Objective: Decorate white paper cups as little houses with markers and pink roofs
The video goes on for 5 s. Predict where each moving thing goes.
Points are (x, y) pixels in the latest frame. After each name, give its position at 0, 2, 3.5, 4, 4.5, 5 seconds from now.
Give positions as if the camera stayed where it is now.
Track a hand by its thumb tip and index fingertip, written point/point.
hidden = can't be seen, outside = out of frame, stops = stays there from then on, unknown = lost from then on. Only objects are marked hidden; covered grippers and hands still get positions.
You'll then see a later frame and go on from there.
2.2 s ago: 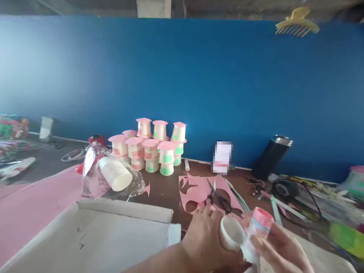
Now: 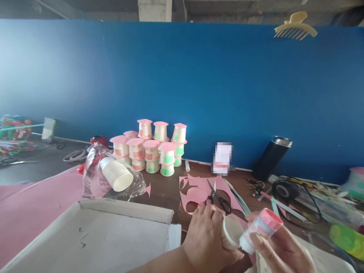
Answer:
pink and white glue stick: (261, 231) (278, 228) (274, 215) (289, 213) (286, 215) (285, 219)
left hand: (239, 253)/(224, 216) (239, 253)/(222, 218) (196, 200)/(199, 204) (200, 202)/(201, 205) stops
right hand: (251, 233)/(249, 222) (276, 222)/(264, 208) (265, 203)/(268, 205) (291, 202)/(304, 209) (289, 207)/(288, 212) (297, 208)/(298, 216)

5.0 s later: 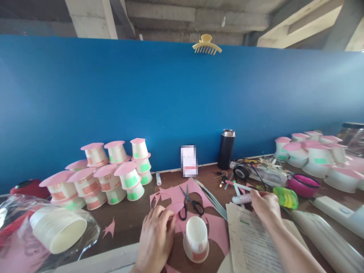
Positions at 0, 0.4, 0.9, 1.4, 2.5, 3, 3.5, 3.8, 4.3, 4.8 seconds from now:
pink paper cone roof: (173, 210) (171, 213) (173, 196) (191, 210) (197, 210) (196, 220) (196, 229) (195, 230) (197, 233) (199, 225)
left hand: (172, 217)/(173, 220) (170, 215)/(173, 216) (164, 202)/(164, 203) (182, 213)/(178, 220) (187, 219)/(187, 225) (186, 217)/(180, 233) (186, 222)/(178, 236) (186, 218)/(178, 234) (185, 215)/(179, 232) (191, 225)/(182, 235)
right hand: (250, 185)/(252, 191) (249, 184)/(253, 183) (222, 198)/(221, 192) (215, 204)/(214, 209) (208, 221)/(198, 221) (215, 203)/(212, 208) (213, 206)/(210, 210) (212, 209)/(208, 213) (207, 213)/(201, 205) (210, 211)/(205, 204)

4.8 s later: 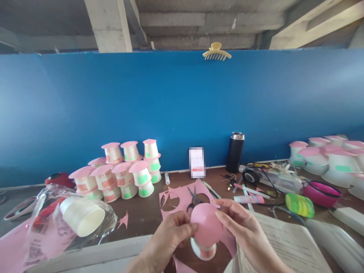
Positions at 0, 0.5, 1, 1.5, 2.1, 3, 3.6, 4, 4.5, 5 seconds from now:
left hand: (199, 222)/(190, 230) (192, 211)/(187, 226) (191, 212)/(187, 223) (193, 215)/(187, 227) (192, 215)/(187, 228) (194, 216)/(188, 229) (184, 227)/(197, 211) (193, 228)/(199, 215) (199, 228)/(199, 211) (199, 228)/(199, 211)
right hand: (218, 210)/(213, 204) (212, 217)/(208, 211) (219, 206)/(214, 200) (219, 204)/(216, 201) (219, 213)/(212, 209) (202, 237)/(197, 207) (201, 236)/(198, 207) (201, 236)/(198, 210) (204, 235)/(198, 208) (205, 235)/(198, 208)

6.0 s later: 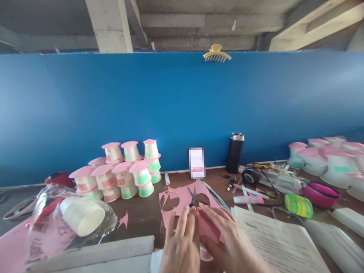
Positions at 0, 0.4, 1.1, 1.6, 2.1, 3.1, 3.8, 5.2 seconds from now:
left hand: (199, 232)/(199, 213) (192, 234)/(198, 214) (192, 234)/(197, 214) (199, 232)/(198, 217) (198, 231)/(197, 215) (185, 221)/(185, 199) (203, 234)/(192, 207) (200, 230)/(200, 211)
right hand: (205, 235)/(199, 209) (209, 233)/(201, 209) (214, 233)/(202, 205) (221, 240)/(210, 212) (226, 237)/(209, 214) (212, 228)/(211, 204) (209, 233)/(211, 206) (204, 255)/(201, 209)

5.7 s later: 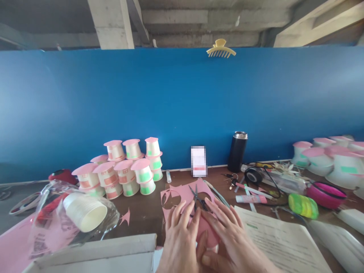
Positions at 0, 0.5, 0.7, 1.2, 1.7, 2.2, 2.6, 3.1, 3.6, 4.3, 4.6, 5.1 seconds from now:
left hand: (202, 227)/(202, 207) (204, 227)/(202, 209) (204, 227)/(202, 210) (204, 227)/(202, 210) (207, 232)/(200, 206) (209, 236)/(200, 208) (208, 234)/(199, 207) (211, 235)/(201, 208) (211, 233)/(201, 208) (212, 232)/(201, 206) (211, 231)/(201, 208) (202, 225)/(201, 206)
right hand: (205, 252)/(200, 210) (208, 250)/(205, 208) (209, 248)/(205, 207) (214, 235)/(210, 201) (216, 221)/(211, 203) (215, 224)/(211, 204) (213, 226)/(210, 207) (214, 228)/(206, 206) (215, 228)/(204, 207) (215, 228)/(203, 207) (213, 229)/(201, 209) (219, 217)/(212, 198)

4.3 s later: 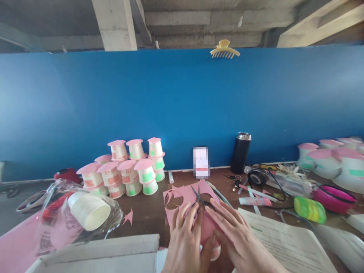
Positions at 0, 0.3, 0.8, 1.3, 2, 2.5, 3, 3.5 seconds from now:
left hand: (215, 234)/(204, 207) (214, 233)/(205, 210) (206, 226)/(204, 207) (204, 227)/(204, 209) (206, 234)/(203, 211) (210, 236)/(204, 211) (209, 237)/(206, 215) (198, 235)/(204, 212)
right hand: (219, 230)/(206, 208) (217, 231)/(204, 210) (223, 219)/(216, 199) (217, 221)/(212, 204) (212, 243)/(209, 210) (211, 244)/(209, 206) (206, 244)/(202, 212) (206, 245)/(202, 209)

